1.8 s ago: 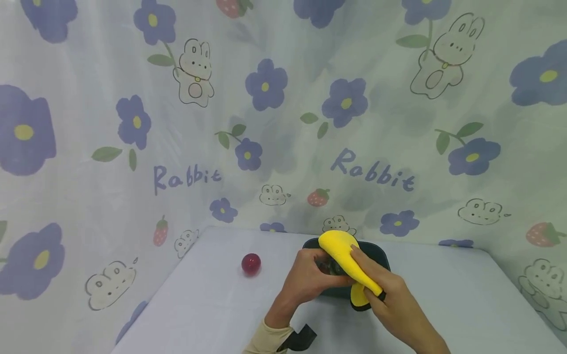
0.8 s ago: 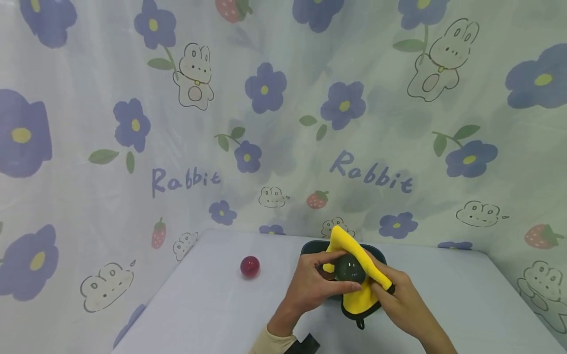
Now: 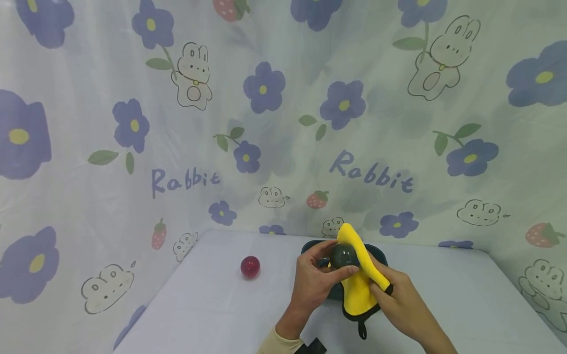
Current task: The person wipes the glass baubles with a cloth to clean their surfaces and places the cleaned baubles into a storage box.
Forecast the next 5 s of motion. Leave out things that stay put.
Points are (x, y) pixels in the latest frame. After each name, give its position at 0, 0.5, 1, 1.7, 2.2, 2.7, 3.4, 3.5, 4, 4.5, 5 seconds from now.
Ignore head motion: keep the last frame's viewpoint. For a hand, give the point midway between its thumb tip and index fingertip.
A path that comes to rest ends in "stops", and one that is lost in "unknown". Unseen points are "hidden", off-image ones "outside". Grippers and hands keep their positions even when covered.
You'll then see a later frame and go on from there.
yellow cloth with black trim: (361, 273) (362, 272) (352, 265) (364, 271) (359, 277) (358, 274) (350, 264) (350, 264) (362, 269) (365, 279) (367, 283)
blue glass bauble: (344, 258) (336, 260) (339, 270) (347, 270) (341, 258) (336, 256) (337, 267) (337, 268) (349, 271) (349, 265) (349, 261)
left hand: (339, 254) (338, 260) (345, 274) (346, 268) (338, 256) (334, 254) (343, 271) (344, 273) (347, 272) (346, 265) (344, 262)

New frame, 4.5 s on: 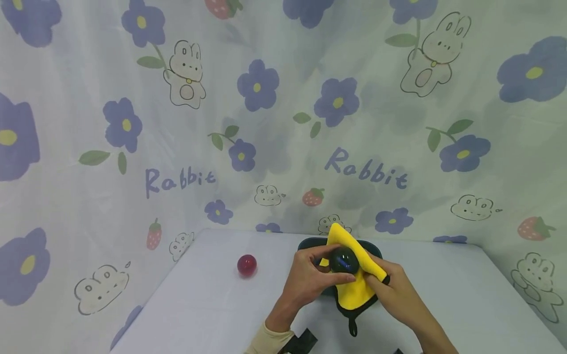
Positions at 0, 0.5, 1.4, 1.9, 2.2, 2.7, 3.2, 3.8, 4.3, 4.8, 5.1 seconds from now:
yellow cloth with black trim: (360, 275) (362, 279) (391, 251) (407, 237) (408, 237) (407, 237) (402, 238) (402, 238) (401, 237) (396, 237) (395, 238)
blue glass bauble: (343, 262) (346, 253) (352, 258) (363, 259) (369, 265) (374, 271) (369, 272) (354, 264) stops
left hand: (340, 261) (339, 259) (335, 261) (347, 263) (353, 268) (358, 277) (360, 281) (342, 261) (263, 238) (230, 246) (234, 258)
right hand: (352, 268) (354, 272) (395, 247) (421, 235) (422, 236) (421, 235) (415, 238) (413, 238) (413, 238) (408, 237) (405, 238)

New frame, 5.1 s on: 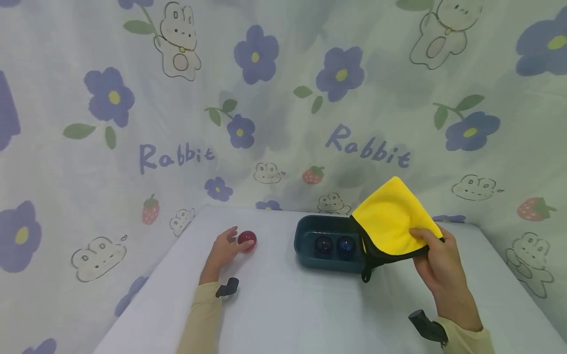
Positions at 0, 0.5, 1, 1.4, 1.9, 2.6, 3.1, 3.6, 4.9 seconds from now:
yellow cloth with black trim: (393, 220) (391, 221) (388, 223) (382, 226) (371, 230) (361, 237) (341, 234) (343, 236) (338, 236)
red glass bauble: (247, 240) (248, 240) (255, 239) (267, 231) (289, 230) (336, 238) (326, 236) (326, 228) (328, 243)
left hand: (233, 236) (238, 241) (245, 240) (259, 231) (283, 232) (330, 238) (324, 236) (322, 229) (334, 248)
right hand: (403, 221) (400, 221) (398, 222) (391, 224) (378, 226) (360, 232) (333, 236) (338, 237) (339, 241)

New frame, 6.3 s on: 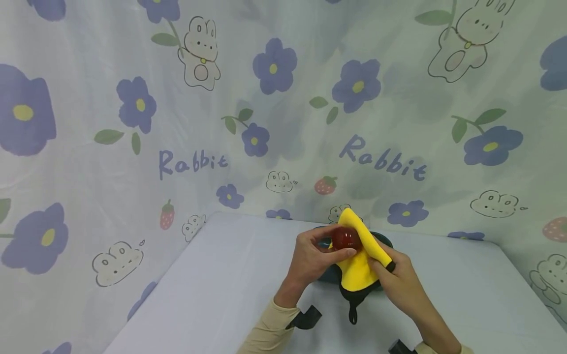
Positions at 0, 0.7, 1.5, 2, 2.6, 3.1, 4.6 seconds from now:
yellow cloth with black trim: (361, 259) (364, 258) (355, 249) (368, 253) (362, 256) (364, 255) (371, 256)
red glass bauble: (346, 241) (342, 240) (343, 254) (353, 249) (344, 237) (342, 237) (354, 251)
left hand: (342, 240) (337, 238) (347, 257) (348, 248) (339, 235) (336, 231) (351, 251)

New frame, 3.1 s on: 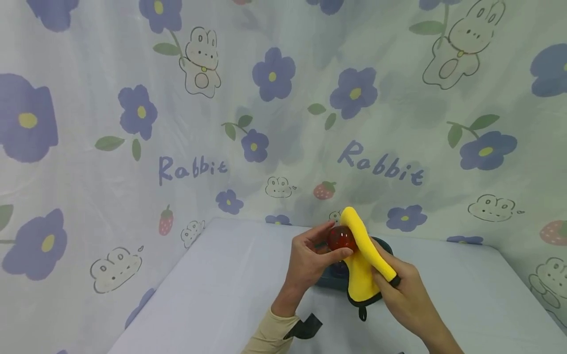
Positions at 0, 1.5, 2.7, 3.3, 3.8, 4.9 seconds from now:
red glass bauble: (341, 241) (353, 255) (344, 247) (346, 261) (353, 259) (343, 240)
left hand: (335, 235) (350, 255) (343, 247) (349, 267) (351, 258) (341, 239)

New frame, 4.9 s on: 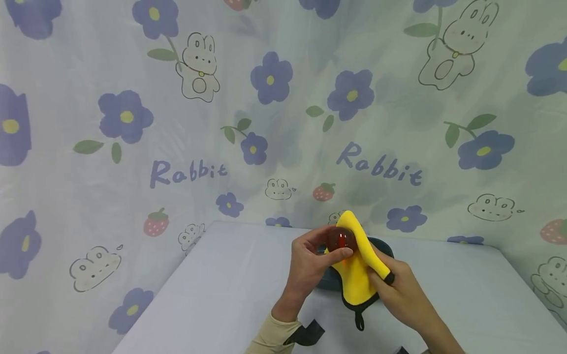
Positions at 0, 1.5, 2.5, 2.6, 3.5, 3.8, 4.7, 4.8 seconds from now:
yellow cloth with black trim: (360, 263) (365, 252) (360, 261) (359, 261) (355, 254) (358, 255) (368, 261) (365, 263)
red glass bauble: (341, 241) (348, 257) (341, 240) (339, 239) (336, 251) (345, 259) (348, 252) (346, 250)
left hand: (338, 240) (347, 255) (336, 238) (335, 237) (340, 255) (344, 262) (343, 250) (341, 246)

